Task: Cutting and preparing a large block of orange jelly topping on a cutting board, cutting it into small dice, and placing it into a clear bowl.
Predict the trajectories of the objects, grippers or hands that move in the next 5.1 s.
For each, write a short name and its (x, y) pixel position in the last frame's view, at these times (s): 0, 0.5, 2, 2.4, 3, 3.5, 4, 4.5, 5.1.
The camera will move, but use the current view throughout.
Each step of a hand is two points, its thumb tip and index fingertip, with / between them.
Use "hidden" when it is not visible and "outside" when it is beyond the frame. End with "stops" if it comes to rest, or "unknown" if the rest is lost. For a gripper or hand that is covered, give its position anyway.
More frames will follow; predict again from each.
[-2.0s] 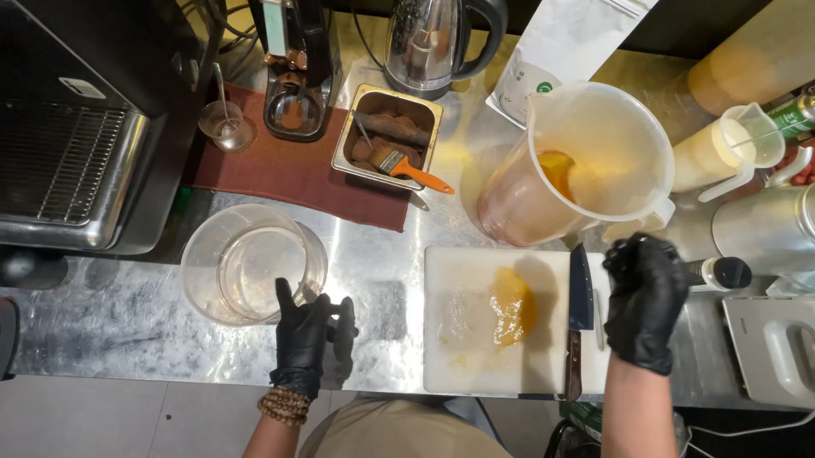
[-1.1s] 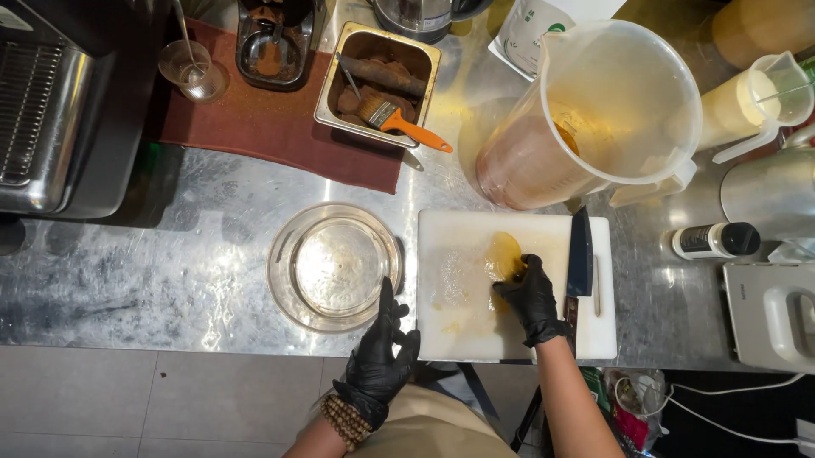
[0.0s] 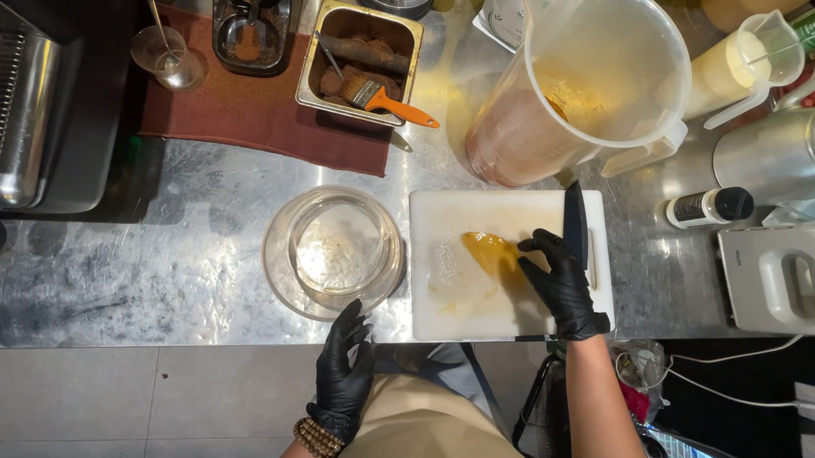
clear plastic bowl: (334, 252) (334, 252) (343, 253) (357, 258) (354, 251) (326, 251) stops
kitchen knife: (576, 235) (579, 259) (572, 300) (538, 278) (539, 275) (551, 287) (546, 281) (524, 282) (521, 286)
left hand: (366, 343)/(357, 304) (415, 342)/(428, 323) (408, 294)/(392, 261) (395, 329)/(405, 317) (403, 316)/(415, 305) (417, 280)/(405, 239) (464, 288)/(473, 242) (442, 288)/(438, 238) (449, 279)/(471, 246)
right hand: (522, 261)/(524, 246) (563, 317)/(580, 299) (528, 345)/(526, 340) (512, 331)/(510, 323) (516, 328)/(512, 320) (526, 347)/(527, 327) (519, 340)/(516, 323) (498, 341)/(494, 327) (489, 354)/(500, 323)

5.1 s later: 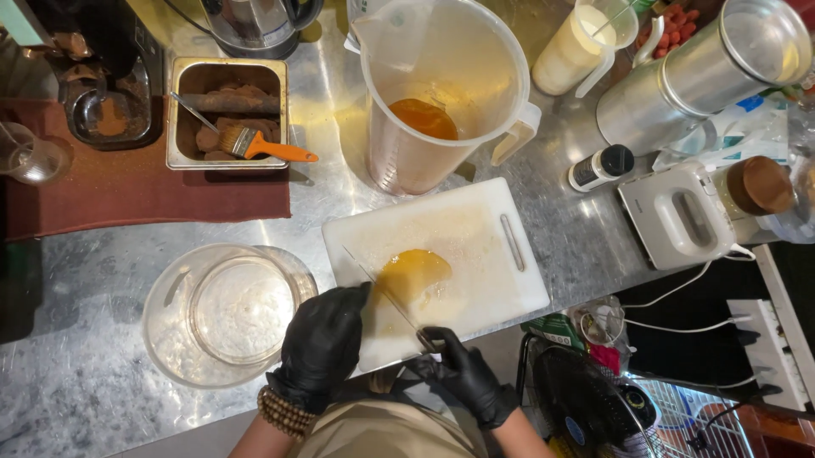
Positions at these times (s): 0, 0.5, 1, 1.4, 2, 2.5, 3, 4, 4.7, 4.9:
kitchen knife: (397, 305) (431, 263) (434, 257) (440, 276) (509, 249) (489, 280) (415, 330) (287, 351) (445, 306) (456, 311)
half-round orange jelly slab: (413, 272) (413, 272) (413, 272) (413, 272) (413, 272) (413, 272) (389, 302) (387, 312) stops
white cutting board: (434, 271) (434, 271) (434, 271) (434, 271) (444, 271) (421, 289) (422, 303) stops
left hand: (346, 312)/(355, 275) (369, 289)/(375, 278) (377, 281)/(381, 281) (388, 310)/(390, 293) (443, 318)/(422, 269) (418, 345)/(386, 292) (361, 331)/(353, 296) (322, 352)/(323, 341) (296, 364)/(301, 391) (346, 355)/(367, 353)
right hand: (419, 366)/(424, 331) (469, 263)/(460, 246) (472, 252)/(464, 237) (482, 269)/(471, 251) (541, 292)/(542, 272) (526, 348)/(524, 323) (442, 383)/(433, 395) (348, 365)/(342, 387) (487, 361)/(490, 348) (485, 368)/(491, 355)

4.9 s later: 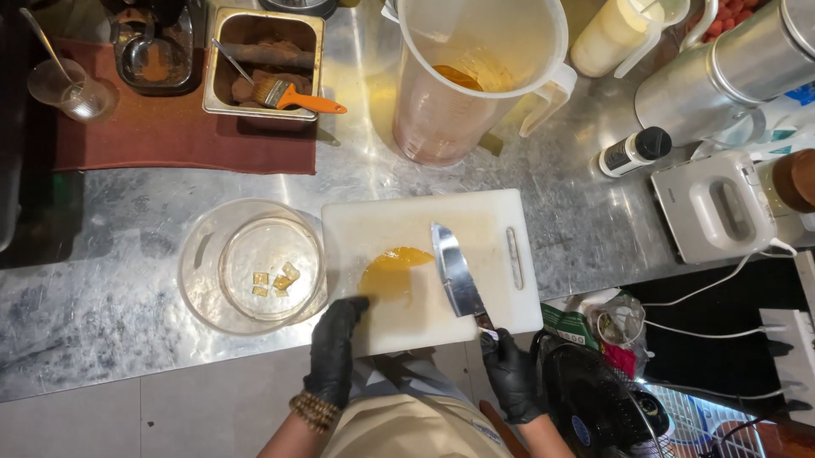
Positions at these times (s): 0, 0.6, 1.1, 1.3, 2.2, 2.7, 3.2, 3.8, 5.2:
kitchen knife: (461, 282) (411, 286) (360, 270) (302, 262) (439, 286) (392, 292) (306, 275) (420, 271) hidden
half-round orange jelly slab: (393, 270) (396, 263) (338, 242) (277, 239) (284, 251) stops
left hand: (343, 303)/(364, 305) (363, 256)/(362, 237) (315, 236)/(338, 222) (203, 252)/(226, 219) (342, 285)/(350, 264) (347, 267)/(351, 238) (149, 301)/(144, 248) (388, 175)/(382, 129) (436, 149)/(430, 139)
right hand: (483, 340)/(492, 330) (437, 348)/(431, 349) (407, 332)/(413, 329) (359, 308)/(370, 295) (456, 347)/(448, 350) (413, 365)/(409, 355) (359, 316)/(365, 305) (461, 316)/(468, 302) unknown

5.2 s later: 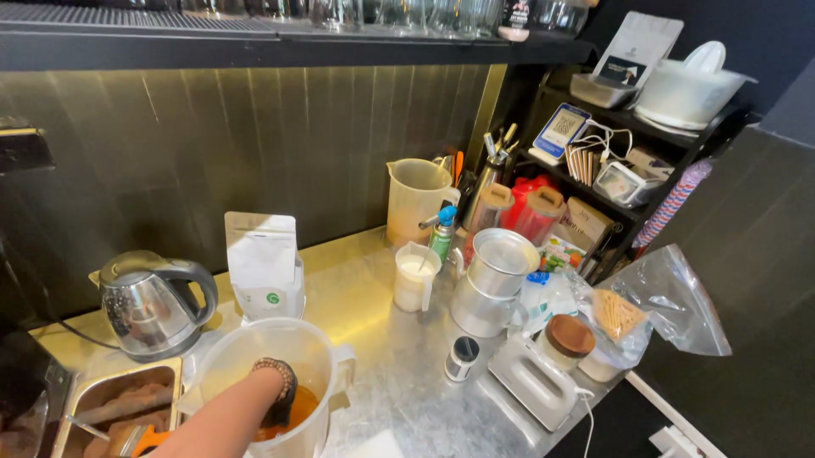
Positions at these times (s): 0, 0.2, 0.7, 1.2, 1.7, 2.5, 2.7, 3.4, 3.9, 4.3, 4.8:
round orange jelly slab: (290, 410) (268, 419) (289, 367) outside outside stops
large translucent measuring pitcher: (267, 392) (256, 411) (281, 413) stops
left hand: (300, 445)/(294, 434) (305, 427)/(303, 425) (278, 359)/(287, 357) outside outside outside outside outside outside outside outside

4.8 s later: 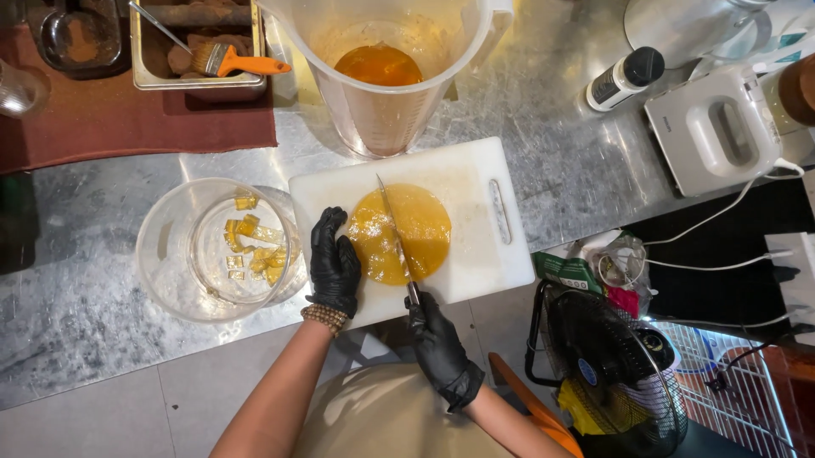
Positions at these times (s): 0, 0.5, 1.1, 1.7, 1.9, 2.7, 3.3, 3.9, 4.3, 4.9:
kitchen knife: (399, 244) (381, 253) (371, 256) (393, 251) (416, 216) (422, 204) (431, 214) (427, 242) (430, 250) (434, 261)
left hand: (342, 243)/(341, 215) (336, 243)/(336, 217) (341, 293)/(345, 277) (362, 256)/(377, 230) (362, 227)/(376, 206) (361, 217)/(373, 203) (366, 231)/(378, 213) (368, 255)/(376, 240) (368, 269)/(379, 253) (371, 280)/(381, 264)
right hand: (416, 322)/(409, 301) (399, 318)/(389, 304) (390, 322)/(381, 313) (436, 296)/(430, 275) (474, 234)/(461, 214) (479, 206)/(469, 193) (488, 221)/(478, 205) (485, 242)/(477, 227) (486, 252)/(478, 235) (489, 261)/(483, 244)

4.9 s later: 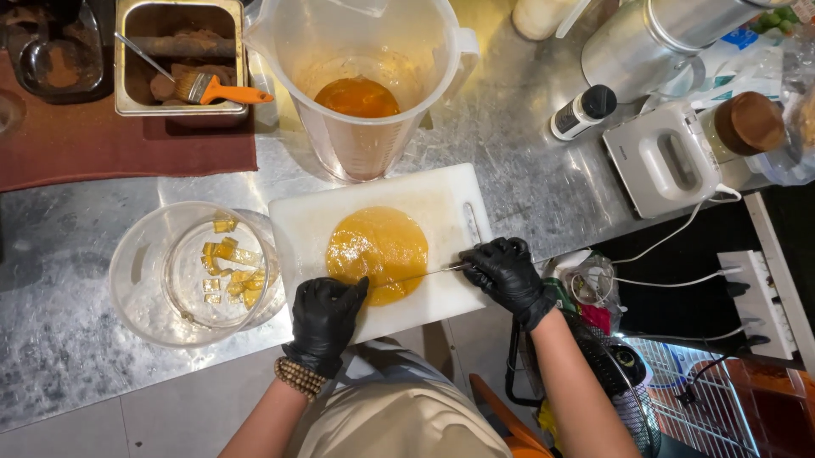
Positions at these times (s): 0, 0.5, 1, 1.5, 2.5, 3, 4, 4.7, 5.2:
kitchen knife: (418, 275) (430, 284) (435, 271) (409, 267) (384, 268) (218, 263) (388, 275) (386, 275) (392, 268)
round orange jelly slab: (377, 254) (377, 254) (377, 254) (374, 254) (362, 251) (339, 253) (370, 255) (369, 258) (376, 258)
left hand: (357, 294)/(366, 278) (365, 300)/(368, 277) (371, 286)/(365, 253) (339, 271)/(338, 250) (333, 241)/(362, 227) (312, 281)/(320, 263) (339, 291)/(336, 273) (327, 288)/(329, 271) (337, 208)/(348, 200)
right hand: (470, 273)/(464, 257) (480, 291)/(479, 274) (448, 330)/(447, 326) (434, 323)/(427, 329) (420, 328)/(416, 328) (302, 309)/(303, 282) (406, 341)/(401, 336) (418, 333)/(408, 335) (435, 318)/(428, 325)

